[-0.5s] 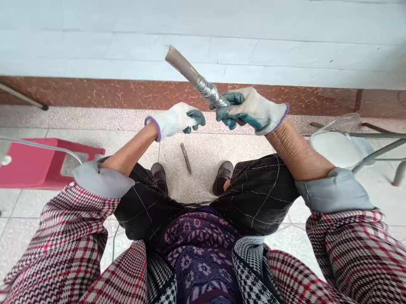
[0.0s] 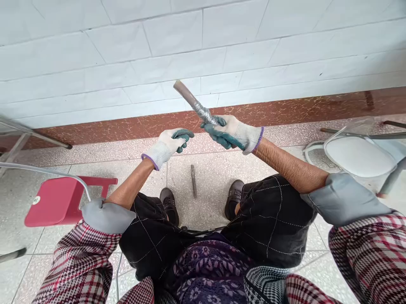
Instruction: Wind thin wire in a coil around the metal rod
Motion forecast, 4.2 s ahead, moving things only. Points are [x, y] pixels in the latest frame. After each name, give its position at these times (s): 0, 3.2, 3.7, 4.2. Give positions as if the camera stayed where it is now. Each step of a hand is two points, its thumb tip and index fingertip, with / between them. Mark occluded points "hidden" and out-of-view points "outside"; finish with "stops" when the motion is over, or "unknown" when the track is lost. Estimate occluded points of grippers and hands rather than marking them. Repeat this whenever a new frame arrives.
metal rod with wire coil: [198, 107] [201, 161] [207, 140] [197, 137]
short dark rod: [193, 181] [188, 176] stops
left hand: [184, 141]/[194, 137] [188, 151]/[192, 150] [189, 154]/[194, 151] [196, 152]/[196, 153]
right hand: [202, 131]/[207, 131] [213, 163]/[214, 157] [220, 146]/[217, 142] [209, 151]/[209, 148]

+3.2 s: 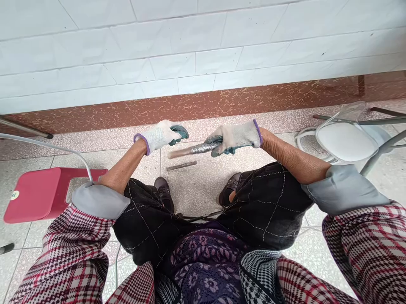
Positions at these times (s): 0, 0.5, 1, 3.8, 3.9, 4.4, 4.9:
metal rod with wire coil: [195, 149] [201, 127] [191, 124] [202, 96] [199, 112] [193, 144] [202, 124]
short dark rod: [181, 165] [182, 165] [181, 165] hidden hidden [178, 161] [189, 154]
left hand: [182, 139]/[186, 138] [183, 143]/[188, 139] [190, 140]/[190, 141] unknown
right hand: [209, 151]/[209, 145] [215, 134]/[212, 130] [204, 139]/[204, 136] [206, 119]/[205, 116] [210, 125]/[208, 121] [211, 153]/[209, 149] [213, 131]/[210, 128]

